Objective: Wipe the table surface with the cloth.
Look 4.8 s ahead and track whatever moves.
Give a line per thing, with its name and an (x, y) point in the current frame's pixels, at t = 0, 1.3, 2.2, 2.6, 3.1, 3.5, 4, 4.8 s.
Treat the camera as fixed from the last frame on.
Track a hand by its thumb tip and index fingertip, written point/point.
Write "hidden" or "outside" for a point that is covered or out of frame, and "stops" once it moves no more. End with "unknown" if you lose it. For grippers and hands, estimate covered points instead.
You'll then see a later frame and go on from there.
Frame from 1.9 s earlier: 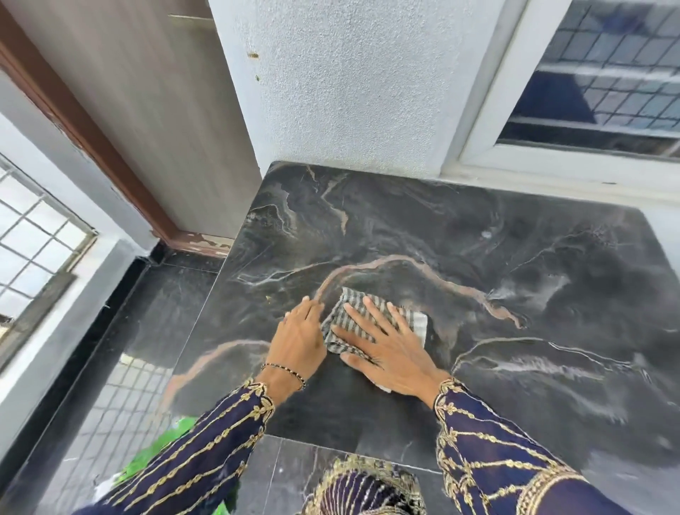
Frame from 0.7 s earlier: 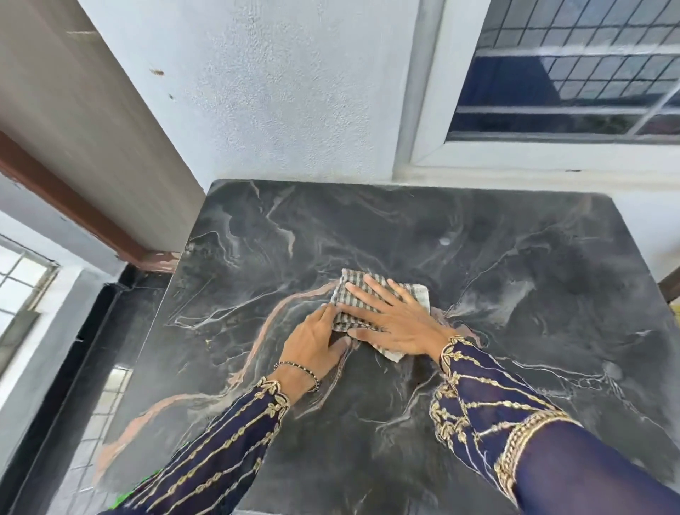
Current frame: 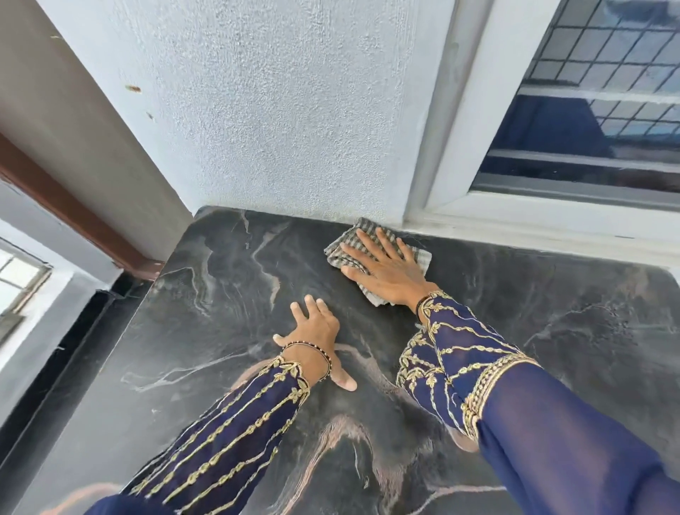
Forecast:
striped grey and white cloth: (376, 258) (417, 472) outside (498, 410) (480, 274) (492, 266) (537, 305) outside
left hand: (350, 391)/(317, 301) (333, 464)/(328, 431) outside (473, 431)/(446, 373) (463, 387)/(428, 287) (462, 392)/(430, 293) (448, 375)/(427, 293) outside
right hand: (347, 268)/(344, 242) (377, 502)/(372, 436) outside (464, 430)/(446, 387) (456, 286)/(444, 259) (467, 276)/(458, 248) (505, 315)/(498, 282) outside

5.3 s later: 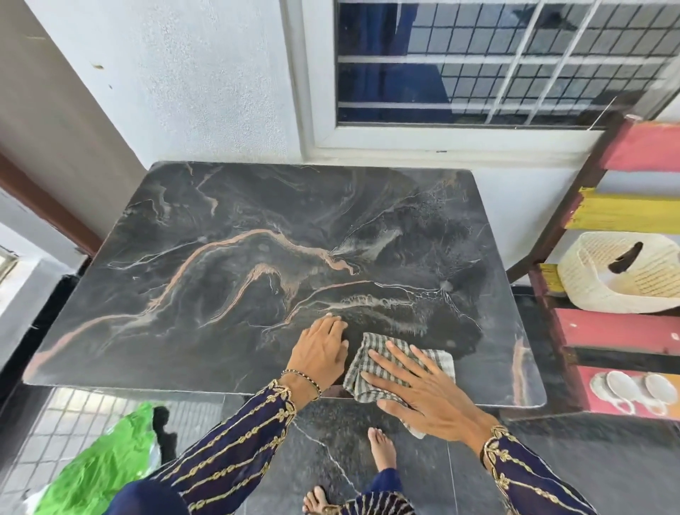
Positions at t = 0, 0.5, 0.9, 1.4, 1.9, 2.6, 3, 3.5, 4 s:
striped grey and white cloth: (398, 377) (420, 306) (412, 238) (409, 192) (444, 190) (458, 227) (473, 288) (488, 371) (368, 389)
left hand: (345, 338)/(345, 321) (380, 297)/(377, 288) (404, 249)/(377, 214) (398, 241)/(374, 211) (398, 241)/(374, 215) (395, 223)/(377, 215) (408, 302)/(407, 296) (367, 365)/(371, 359) (300, 393)/(306, 386)
right hand: (381, 398)/(364, 366) (405, 309)/(390, 289) (404, 234)/(392, 217) (399, 185)/(391, 172) (434, 182)/(428, 169) (443, 225)/(444, 205) (457, 289)/(458, 262) (467, 380)/(470, 348) (338, 407)/(339, 375)

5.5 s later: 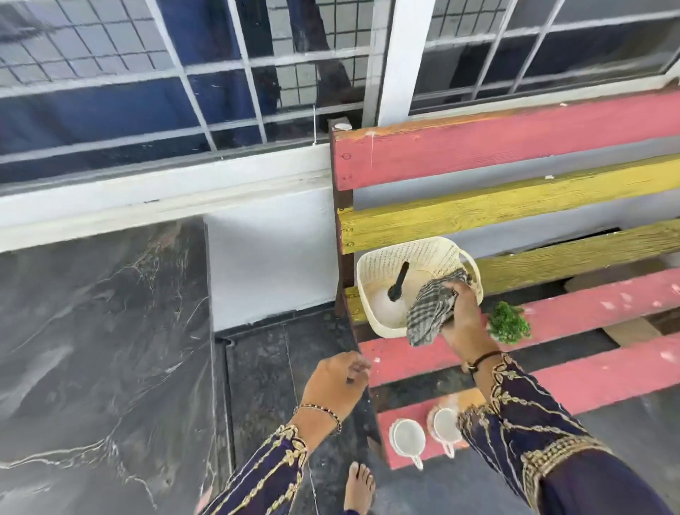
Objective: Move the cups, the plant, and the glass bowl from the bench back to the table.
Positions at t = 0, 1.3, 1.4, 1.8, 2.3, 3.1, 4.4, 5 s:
white cup: (407, 439) (407, 439) (406, 434) (358, 412) (33, 491) outside outside outside
white cup: (445, 425) (439, 425) (436, 420) (393, 394) (137, 446) outside hidden outside
left hand: (363, 369)/(369, 367) (398, 428)/(400, 414) (394, 423)/(397, 409) (341, 402)/(345, 387) outside/(7, 482) outside outside (322, 441)/(322, 430)
right hand: (441, 286)/(435, 287) (436, 439)/(437, 403) (430, 434)/(435, 397) (375, 410)/(393, 367) (86, 495)/(128, 415) outside outside (392, 420)/(422, 383)

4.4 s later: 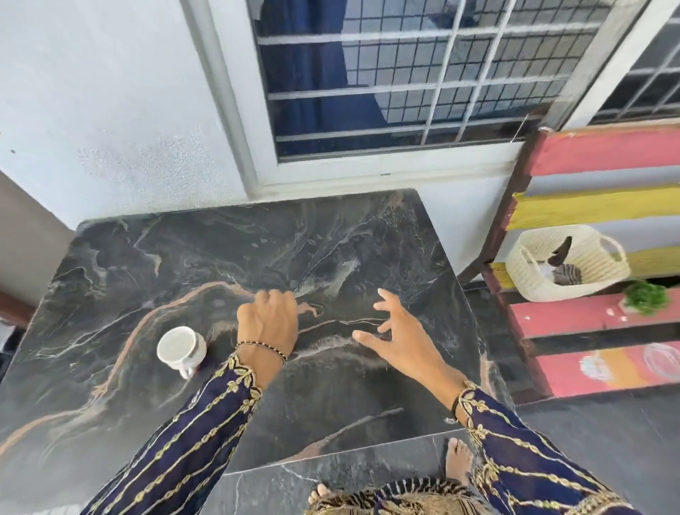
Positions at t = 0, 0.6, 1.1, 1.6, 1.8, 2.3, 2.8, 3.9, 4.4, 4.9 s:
small green potted plant: (644, 297) (644, 297) (644, 297) (650, 300) (647, 301) (625, 319) (553, 292) (267, 232) (254, 235) (200, 236)
clear glass bowl: (662, 361) (662, 361) (662, 359) (656, 360) (655, 361) (646, 354) (578, 313) (338, 217) (339, 210) (329, 210)
left hand: (284, 303)/(285, 302) (577, 318)/(569, 317) (642, 316)/(651, 303) (644, 295)/(664, 287) (646, 296)/(662, 291) (629, 306)/(637, 302) (557, 288)/(563, 274) (261, 225)/(261, 217) (247, 228)/(248, 219) (184, 227)/(186, 219)
right hand: (354, 331)/(378, 285) (605, 324)/(618, 306) (647, 363)/(658, 341) (641, 364)/(653, 339) (640, 364)/(653, 341) (630, 357)/(645, 331) (557, 329)/(567, 288) (331, 239)/(326, 210) (311, 234)/(313, 206) (215, 254)/(213, 236)

